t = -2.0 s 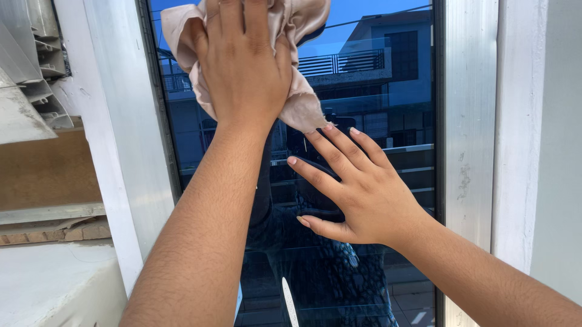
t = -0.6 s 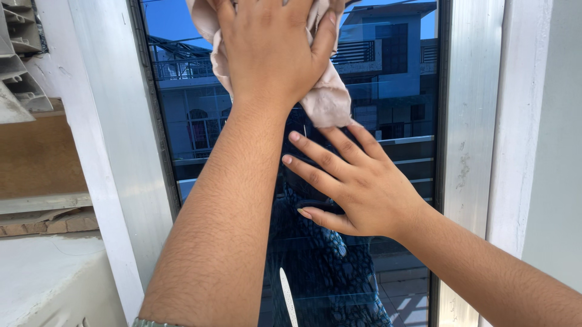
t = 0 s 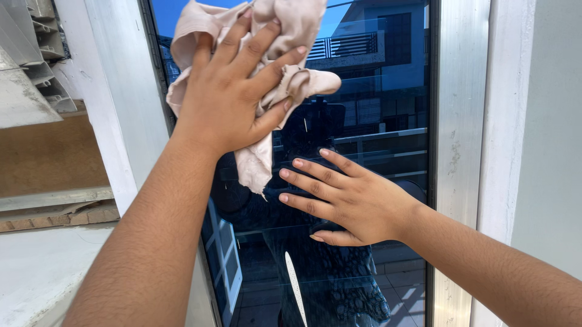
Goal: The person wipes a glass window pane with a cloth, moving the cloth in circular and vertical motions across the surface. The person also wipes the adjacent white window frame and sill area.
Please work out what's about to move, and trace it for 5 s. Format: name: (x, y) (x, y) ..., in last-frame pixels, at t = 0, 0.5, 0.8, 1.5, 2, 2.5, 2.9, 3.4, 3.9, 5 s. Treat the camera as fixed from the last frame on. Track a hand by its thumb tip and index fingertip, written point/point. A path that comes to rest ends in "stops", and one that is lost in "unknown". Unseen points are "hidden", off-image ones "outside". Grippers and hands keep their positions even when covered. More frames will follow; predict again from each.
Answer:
pale pink cloth: (250, 80) (252, 44) (341, 54) (331, 77) (223, 71) (217, 113) (239, 165) (249, 115) (369, 129) outside
left hand: (285, 100)/(298, 52) (297, 31)/outside (386, 52)/outside (351, 117)/(374, 76) (269, 73)/(257, 31) (261, 120)/(239, 72) (272, 185)/(267, 140) (296, 124)/(278, 73) (402, 155)/(407, 110) (454, 4)/outside
right hand: (311, 237)/(282, 196) (310, 237)/(283, 197) (312, 238)/(295, 196) (308, 238)/(283, 196) (309, 240)/(285, 198) (306, 239)/(288, 201) (305, 224)/(293, 184) (319, 203)/(318, 158) (341, 233)/(341, 163) (402, 68)/outside

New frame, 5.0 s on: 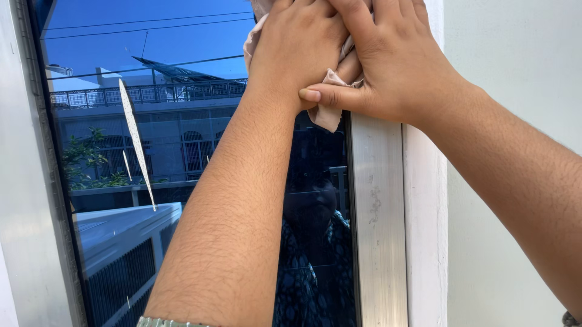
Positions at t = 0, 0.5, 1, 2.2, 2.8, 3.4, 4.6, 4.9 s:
pale pink cloth: (323, 32) (335, 48) (332, 118) (204, 49) (135, 79) (166, 152) (238, 173) (181, 149)
left hand: (364, 41)/(350, 20) (371, 67)/(380, 12) (370, 149)/(382, 94) (246, 60)/(251, 19) (190, 99)/(185, 52) (219, 175)/(217, 122) (277, 200)/(280, 149) (221, 172)/(214, 122)
right hand: (310, 102)/outside (309, 128)/(324, 26) (306, 201)/(323, 103) (179, 123)/(189, 16) (120, 166)/(111, 62) (187, 239)/(168, 147) (290, 263)/(266, 178) (269, 232)/(273, 156)

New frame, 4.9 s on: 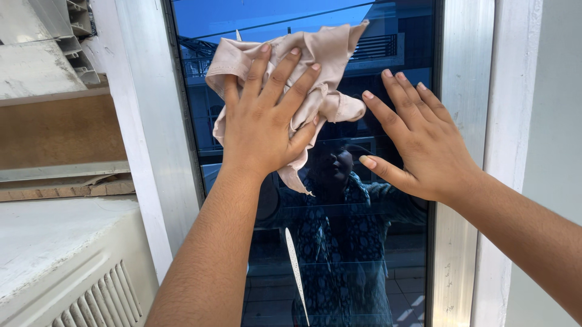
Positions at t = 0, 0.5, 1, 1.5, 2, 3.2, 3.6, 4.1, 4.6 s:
pale pink cloth: (284, 95) (206, 69) (241, 100) (272, 164) (248, 122) (347, 71) (259, 76) (218, 112) (240, 184)
left hand: (315, 116)/(315, 69) (238, 81)/(242, 26) (279, 114)/(269, 67) (302, 187)/(306, 146) (282, 146)/(279, 101) (376, 101)/(394, 57) (300, 81)/(294, 47) (259, 124)/(243, 80) (274, 202)/(268, 164)
right hand: (365, 163)/(367, 99) (349, 162)/(363, 98) (349, 163)/(361, 99) (347, 167)/(362, 109) (336, 196)/(351, 138) (331, 220)/(326, 167) (330, 222)/(320, 172) (329, 223)/(319, 172) unknown

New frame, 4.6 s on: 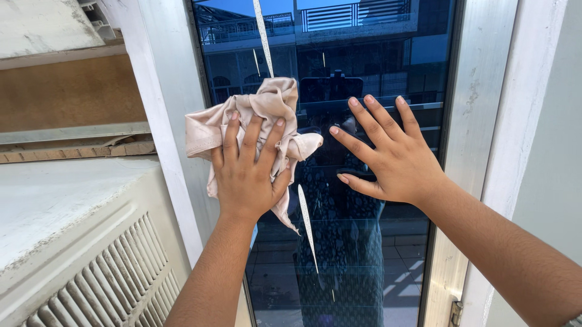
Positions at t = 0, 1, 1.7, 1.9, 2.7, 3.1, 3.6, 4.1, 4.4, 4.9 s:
pale pink cloth: (255, 144) (308, 44) (362, 48) (319, 40) (241, 77) (248, 94) (298, 58) (315, 51) (312, 31) (333, 41)
left hand: (287, 162)/(281, 124) (350, 39)/outside (394, 69)/(405, 31) (348, 48)/(347, 22) (278, 94)/(274, 52) (288, 113)/(284, 74) (338, 69)/(338, 21) (350, 66)/(363, 20) (358, 32)/outside (360, 71)/(379, 25)

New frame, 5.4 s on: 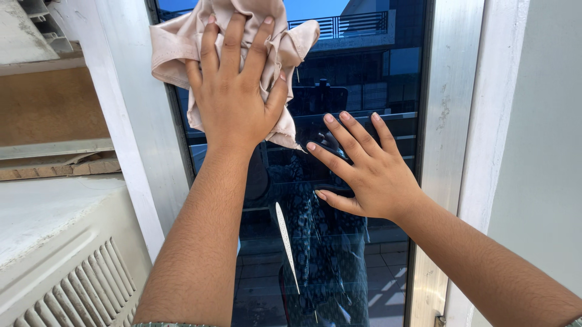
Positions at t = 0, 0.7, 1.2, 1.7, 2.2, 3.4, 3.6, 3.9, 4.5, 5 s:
pale pink cloth: (238, 62) (226, 69) (348, 75) (374, 137) (338, 119) (242, 164) (272, 164) (326, 159) (388, 179) (358, 200)
left hand: (278, 74)/(268, 24) (272, 81)/(254, 30) (380, 110)/(391, 58) (385, 176)/(407, 135) (353, 149)/(367, 100) (308, 173)/(263, 135) (331, 175)/(289, 137) (380, 175)/(346, 131) (415, 203)/(413, 162) (374, 225)/(389, 190)
right hand: (318, 196)/(310, 147) (318, 193)/(311, 147) (345, 191)/(368, 130) (329, 198)/(353, 128) (294, 179)/(311, 107) (246, 233)/(219, 186) (277, 232)/(250, 184) (328, 223)/(302, 174) (364, 228)/(374, 162) (327, 239)/(352, 178)

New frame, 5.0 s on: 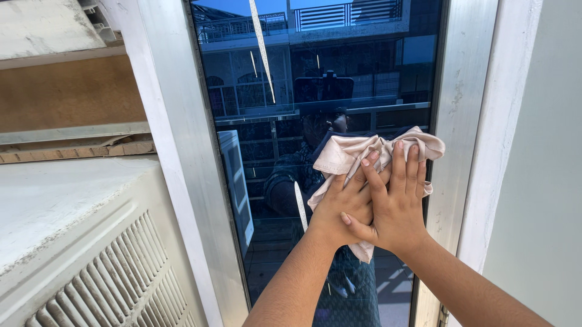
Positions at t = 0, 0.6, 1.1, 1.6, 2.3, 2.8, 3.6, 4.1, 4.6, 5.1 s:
pale pink cloth: (371, 180) (307, 164) (258, 180) (257, 221) (327, 188) (426, 186) (436, 28) outside (412, 56) (384, 31)
left hand: (385, 204)/(401, 171) (334, 189)/(334, 150) (300, 193)/(278, 159) (301, 224)/(278, 195) (380, 198)/(348, 166) (446, 215)/(450, 187) (456, 67)/(475, 18) outside (419, 95)/(444, 45) (403, 60)/(418, 13)
right hand: (342, 215)/(367, 159) (280, 203)/(292, 147) (241, 228)/(233, 176) (249, 266)/(235, 222) (329, 229)/(314, 195) (436, 227)/(423, 171) (426, 91)/(456, 1) (413, 28)/outside (395, 126)/(423, 33) (372, 88)/outside

